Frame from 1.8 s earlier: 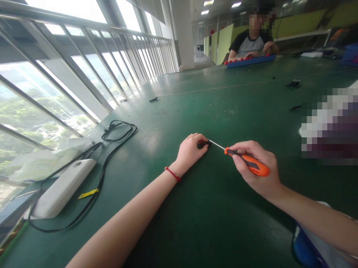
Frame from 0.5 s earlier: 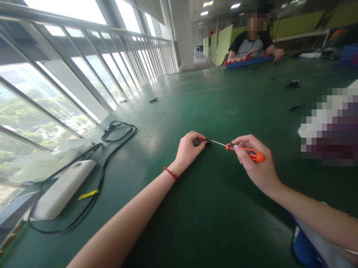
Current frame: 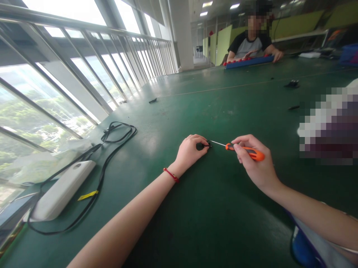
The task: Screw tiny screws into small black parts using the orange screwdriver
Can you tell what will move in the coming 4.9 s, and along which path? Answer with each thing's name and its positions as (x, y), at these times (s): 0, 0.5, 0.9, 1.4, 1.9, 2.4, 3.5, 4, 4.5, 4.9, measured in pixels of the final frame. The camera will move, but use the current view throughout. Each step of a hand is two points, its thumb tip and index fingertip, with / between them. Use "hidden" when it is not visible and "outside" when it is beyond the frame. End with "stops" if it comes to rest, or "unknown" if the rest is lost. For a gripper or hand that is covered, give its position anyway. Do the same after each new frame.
small black plastic part: (204, 144) (173, 125) (132, 133) (133, 138) (134, 138) (134, 138) (197, 143) (198, 145) stops
left hand: (207, 147)/(209, 147) (176, 127)/(177, 127) (137, 135)/(137, 133) (133, 138)/(132, 136) unknown
right hand: (233, 145)/(233, 147) (235, 143)/(234, 145) (234, 144)/(233, 146) (233, 144)/(232, 148) (232, 145)/(231, 148) (232, 145)/(231, 149) (234, 152)/(235, 150) (231, 156)/(230, 156) (231, 155)/(230, 155) (230, 152)/(232, 153)

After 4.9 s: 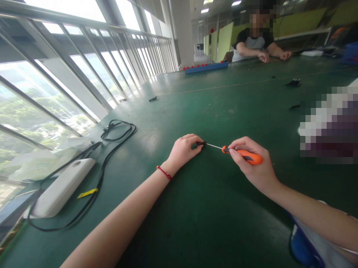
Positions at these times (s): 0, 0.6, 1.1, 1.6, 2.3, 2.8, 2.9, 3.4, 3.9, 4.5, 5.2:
right hand: (230, 151)/(231, 151) (232, 152)/(236, 141) (231, 154)/(235, 141) (229, 155)/(229, 149) (231, 155)/(235, 140) (230, 156)/(230, 147) (230, 155)/(229, 153) (230, 154)/(231, 148) (231, 155)/(233, 141) (227, 156)/(229, 150) (229, 156)/(230, 146)

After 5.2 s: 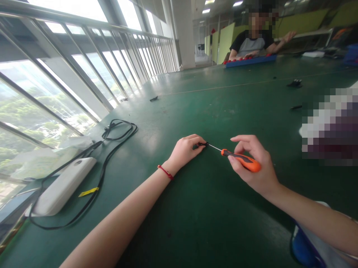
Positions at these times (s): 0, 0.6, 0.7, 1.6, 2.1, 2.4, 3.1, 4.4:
orange and black screwdriver: (234, 156) (237, 154) (237, 148) (238, 153) (237, 149) (238, 154) (241, 157) (240, 157)
right hand: (230, 157)/(231, 146) (233, 154)/(233, 149) (234, 153)/(237, 141) (232, 154)/(233, 146) (232, 154)/(235, 143) (231, 154)/(233, 148) (229, 154)/(232, 150) (230, 154)/(231, 152)

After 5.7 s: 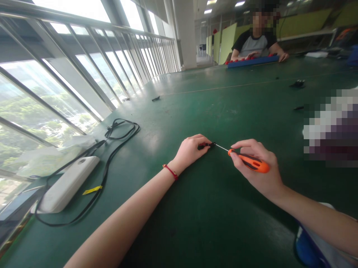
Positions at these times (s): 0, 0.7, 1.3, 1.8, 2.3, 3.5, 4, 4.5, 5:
right hand: (231, 156)/(233, 150) (232, 155)/(234, 148) (233, 154)/(235, 147) (234, 155)/(237, 144) (231, 155)/(234, 146) (233, 156)/(235, 149) (235, 155)/(239, 144) (235, 155)/(240, 140) (232, 157)/(235, 146)

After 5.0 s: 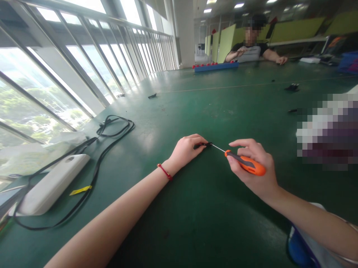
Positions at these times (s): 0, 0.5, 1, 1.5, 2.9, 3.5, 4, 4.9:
orange and black screwdriver: (239, 159) (238, 157) (238, 149) (238, 158) (233, 156) (233, 160) (232, 157) (232, 162)

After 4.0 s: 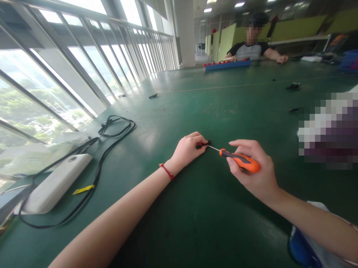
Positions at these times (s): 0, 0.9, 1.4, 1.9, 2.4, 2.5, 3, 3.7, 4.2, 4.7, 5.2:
orange and black screwdriver: (233, 156) (233, 161) (233, 160) (233, 153) (232, 162) (232, 161) (241, 149) (229, 152) stops
right hand: (229, 159)/(230, 149) (228, 161)/(230, 146) (227, 160)/(227, 151) (228, 159)/(230, 145) (225, 161)/(228, 147) (225, 161)/(226, 151) (232, 150)/(232, 147) (222, 159)/(222, 151) (222, 160)/(221, 152) stops

